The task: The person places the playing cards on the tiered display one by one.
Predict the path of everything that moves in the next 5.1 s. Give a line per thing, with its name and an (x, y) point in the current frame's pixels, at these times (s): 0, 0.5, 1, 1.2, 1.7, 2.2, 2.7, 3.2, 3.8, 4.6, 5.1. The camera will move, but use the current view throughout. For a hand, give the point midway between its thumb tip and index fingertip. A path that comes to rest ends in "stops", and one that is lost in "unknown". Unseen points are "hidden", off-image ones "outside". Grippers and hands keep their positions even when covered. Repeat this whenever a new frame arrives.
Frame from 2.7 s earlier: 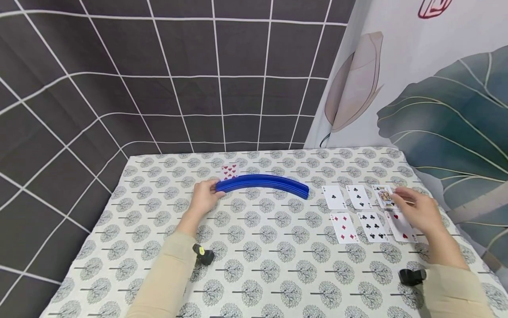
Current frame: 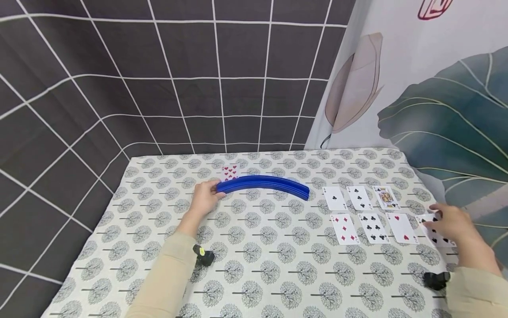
black spades number card: hidden hidden hidden (429, 212) (424, 200) (415, 194) (399, 190) (389, 189) (376, 186) (361, 185) (352, 182)

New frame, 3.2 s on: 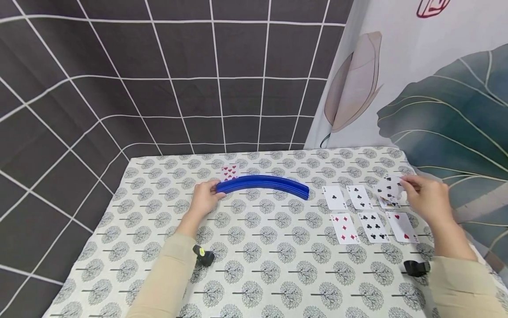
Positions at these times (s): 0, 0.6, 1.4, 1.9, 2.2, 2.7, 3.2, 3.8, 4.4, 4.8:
black spades number card: (389, 188) (376, 185) (361, 184) (352, 181) (345, 181) (333, 179) (326, 177) (316, 177) (307, 175) (298, 173)
right hand: (410, 179) (395, 177) (380, 175) (368, 172) (360, 172) (348, 170) (340, 168) (329, 169) (320, 166) (312, 164)

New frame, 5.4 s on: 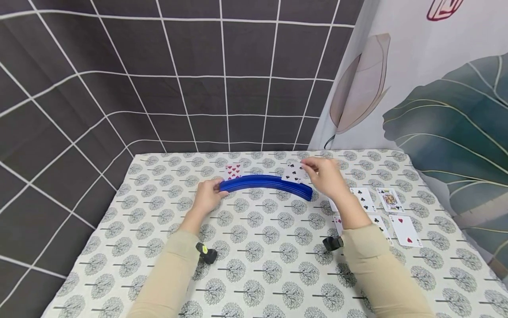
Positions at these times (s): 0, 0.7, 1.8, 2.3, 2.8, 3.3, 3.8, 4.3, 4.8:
black spades number card: (293, 172) (282, 175) (263, 180) (255, 181) (248, 182) (241, 182) (236, 180) stops
right hand: (306, 164) (293, 167) (272, 175) (264, 176) (257, 176) (249, 176) (245, 174) (241, 175) (241, 175)

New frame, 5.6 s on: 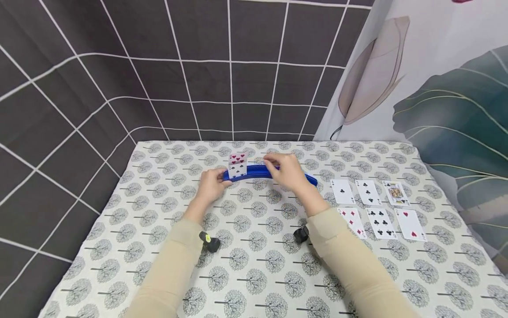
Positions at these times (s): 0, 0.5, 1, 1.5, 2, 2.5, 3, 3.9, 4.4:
right hand: (267, 160) (300, 149) (327, 147) (356, 151) (382, 162) (393, 171) (397, 175) (401, 187) (400, 185)

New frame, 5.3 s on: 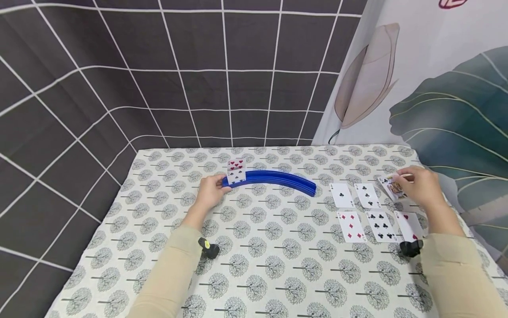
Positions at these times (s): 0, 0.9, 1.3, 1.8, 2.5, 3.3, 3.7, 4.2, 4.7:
black-suit face card: (393, 186) (379, 175) (366, 169) (352, 166) (341, 165) (330, 164) (322, 163) (314, 161) (306, 161)
right hand: (402, 176) (393, 166) (383, 163) (370, 159) (357, 158) (345, 156) (337, 157) (328, 155) (320, 154)

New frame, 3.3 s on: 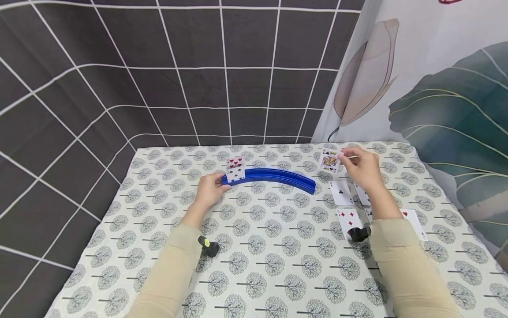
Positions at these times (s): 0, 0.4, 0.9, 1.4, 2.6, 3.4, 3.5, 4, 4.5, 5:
black-suit face card: (329, 162) (322, 161) (314, 159) (306, 159) (285, 160) (275, 160) (274, 160) (268, 160) (263, 161) (260, 162)
right hand: (345, 154) (337, 154) (328, 153) (319, 152) (297, 154) (286, 154) (285, 153) (279, 154) (273, 155) (270, 158)

